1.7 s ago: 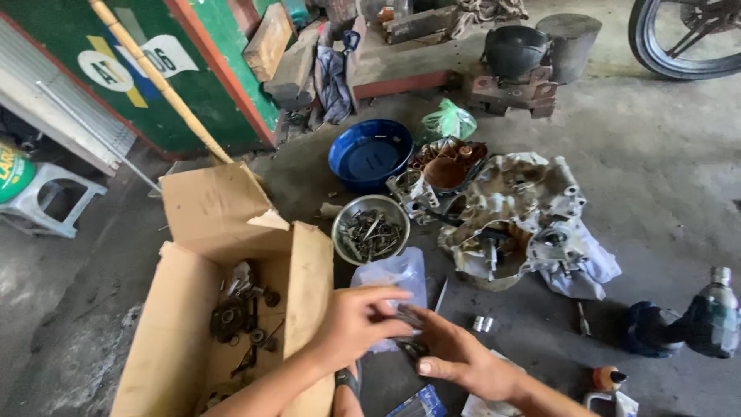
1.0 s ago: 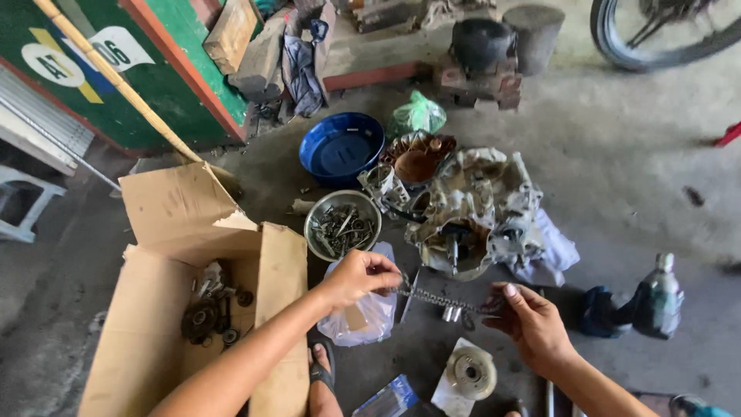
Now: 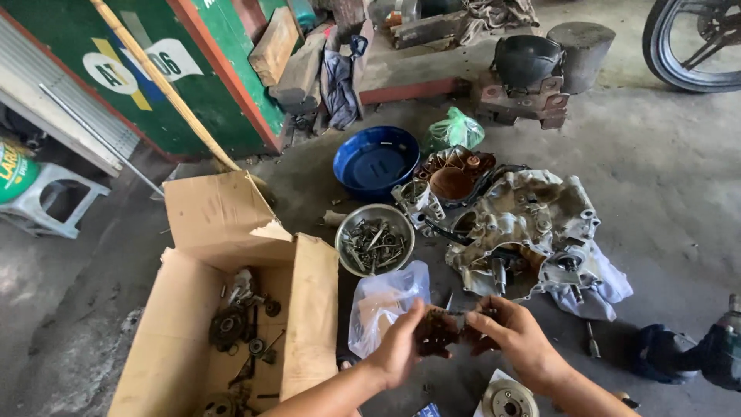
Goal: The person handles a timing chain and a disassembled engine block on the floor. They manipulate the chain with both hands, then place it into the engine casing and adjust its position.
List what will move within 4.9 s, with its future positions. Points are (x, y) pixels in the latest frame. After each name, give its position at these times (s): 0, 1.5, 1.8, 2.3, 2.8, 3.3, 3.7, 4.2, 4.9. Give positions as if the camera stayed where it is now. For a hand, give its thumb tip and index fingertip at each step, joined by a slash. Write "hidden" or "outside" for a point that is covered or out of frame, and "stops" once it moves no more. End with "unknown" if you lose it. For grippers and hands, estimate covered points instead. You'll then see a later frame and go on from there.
metal timing chain: (454, 327) (455, 325) (451, 327) (464, 325) (476, 330) (468, 336) (477, 329) (468, 332) (452, 350)
left hand: (418, 303)/(450, 325) (455, 322)/(448, 317) (435, 313)/(436, 312) (443, 325)/(445, 319) (455, 340)/(463, 328) (458, 333)/(461, 318) (468, 347)/(469, 334) (466, 354)/(458, 339) (441, 311)/(435, 315)
right hand: (472, 316)/(472, 320) (469, 340)/(461, 323) (475, 343)/(474, 328) (499, 322)/(494, 312) (500, 318)/(488, 308) (482, 335)/(472, 312) (482, 331)/(479, 312) (483, 326)/(481, 324) (484, 324)/(466, 327)

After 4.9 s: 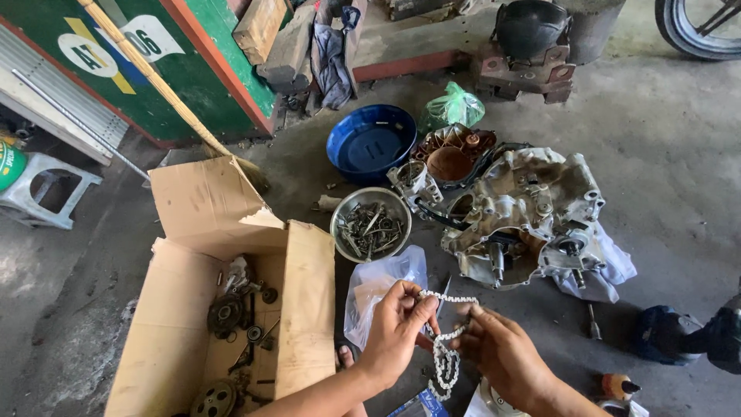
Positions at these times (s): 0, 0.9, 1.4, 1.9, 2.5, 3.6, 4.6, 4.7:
metal timing chain: (445, 338) (460, 332) (457, 343) (435, 343) (449, 335) (459, 314) (444, 332) (446, 336)
left hand: (432, 300)/(426, 303) (448, 361)/(451, 338) (442, 370)/(452, 356) (426, 297)/(427, 314) (447, 348)/(439, 286) (430, 343)/(430, 325) (413, 332)/(421, 334) (419, 339)/(428, 339)
right hand: (479, 310)/(461, 313) (480, 312)/(468, 322) (466, 321)/(464, 340) (452, 349)/(456, 362) (443, 370)/(428, 341) (489, 312)/(494, 292) (502, 322)/(499, 319) (503, 319)/(498, 316)

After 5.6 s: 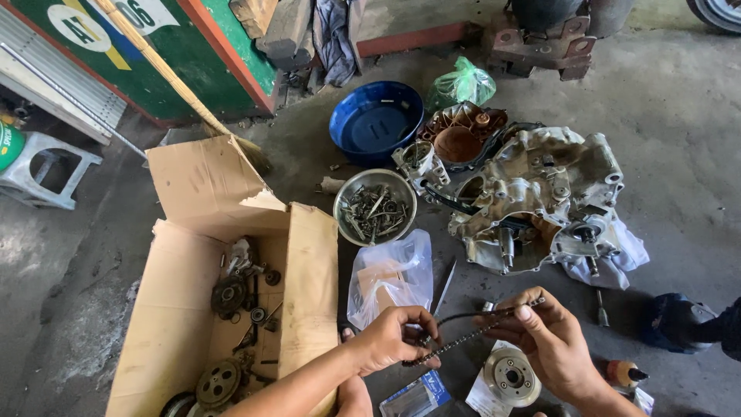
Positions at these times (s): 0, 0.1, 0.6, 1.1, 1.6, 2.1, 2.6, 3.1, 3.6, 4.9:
metal timing chain: (461, 330) (462, 330) (463, 315) (474, 327) (453, 310) (456, 313) (451, 320) (459, 319) (462, 318) (485, 309)
left hand: (429, 355)/(433, 337) (430, 350)/(434, 330) (442, 340)/(450, 306) (451, 337)/(462, 333) (429, 312)/(417, 295) (410, 334)/(430, 272) (428, 313)/(445, 312) (443, 308)/(457, 288) (452, 306)/(453, 292) (445, 343)/(458, 313)
right hand: (526, 308)/(515, 305) (529, 305)/(516, 303) (501, 330)/(507, 315) (506, 306)/(506, 298) (499, 313)/(496, 311) (509, 301)/(497, 305) (491, 328)/(477, 304) (480, 321)/(479, 309) (476, 330)/(472, 324) (521, 288)/(513, 293)

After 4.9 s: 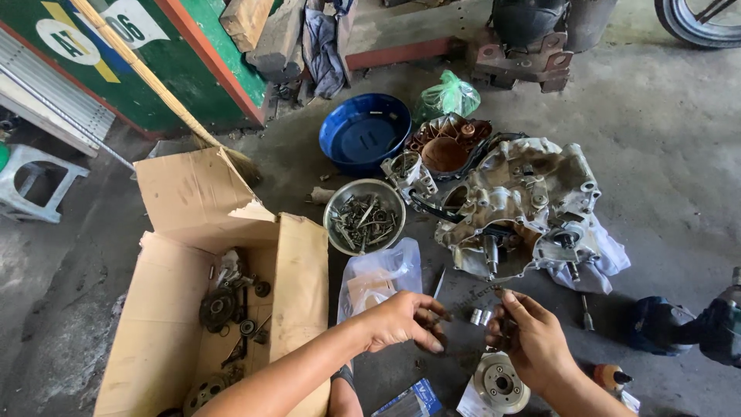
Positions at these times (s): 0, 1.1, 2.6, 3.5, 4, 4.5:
metal timing chain: (475, 315) (459, 320) (457, 322) (434, 312) (424, 318) (439, 322)
left hand: (436, 349)/(449, 320) (458, 339)/(448, 319) (440, 335)/(441, 333) (419, 321)/(417, 318) (406, 322)/(402, 320) (446, 355)/(420, 339)
right hand: (509, 294)/(501, 300) (488, 311)/(490, 300) (480, 309)/(480, 288) (458, 332)/(466, 295) (444, 341)/(437, 330) (438, 342)/(456, 292)

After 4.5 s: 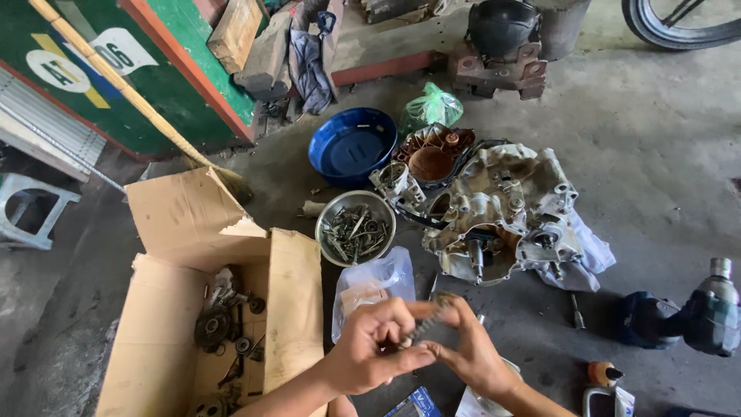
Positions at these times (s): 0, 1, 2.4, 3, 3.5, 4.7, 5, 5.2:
metal timing chain: (421, 327) (458, 244) (436, 277) (470, 264) (475, 269) (415, 219) (411, 221) (412, 226)
left hand: (423, 357)/(399, 343) (423, 234)/(422, 226) (437, 226)/(438, 210) (434, 222)/(438, 201) (416, 213)/(424, 198) (383, 204)/(384, 206) (381, 188)/(383, 190) (382, 184)/(383, 184)
right hand: (424, 347)/(440, 296) (477, 258)/(475, 255) (459, 240)/(454, 233) (485, 282)/(483, 281) (492, 275)/(491, 275) (484, 251)/(481, 249) (487, 248)/(481, 250) (483, 247)/(476, 264)

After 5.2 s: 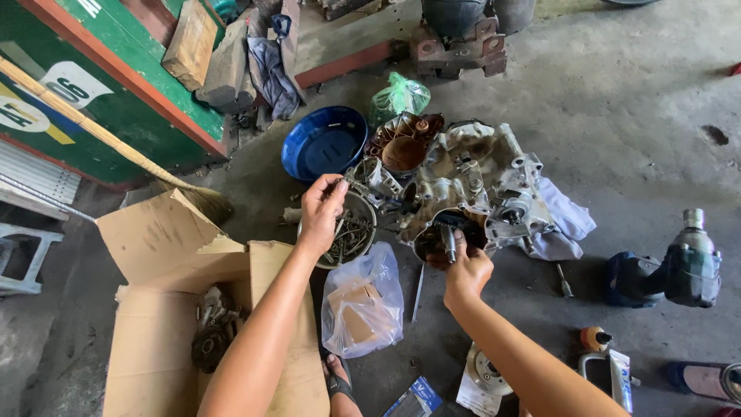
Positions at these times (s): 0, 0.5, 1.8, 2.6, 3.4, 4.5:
metal timing chain: (382, 222) (370, 201) (376, 206) (368, 207) (362, 197) (363, 187)
left hand: (344, 185)/(345, 184) (354, 186)/(342, 194) (355, 188)/(361, 197) (358, 189)/(363, 192) (353, 180)/(354, 186) (358, 175)/(365, 176)

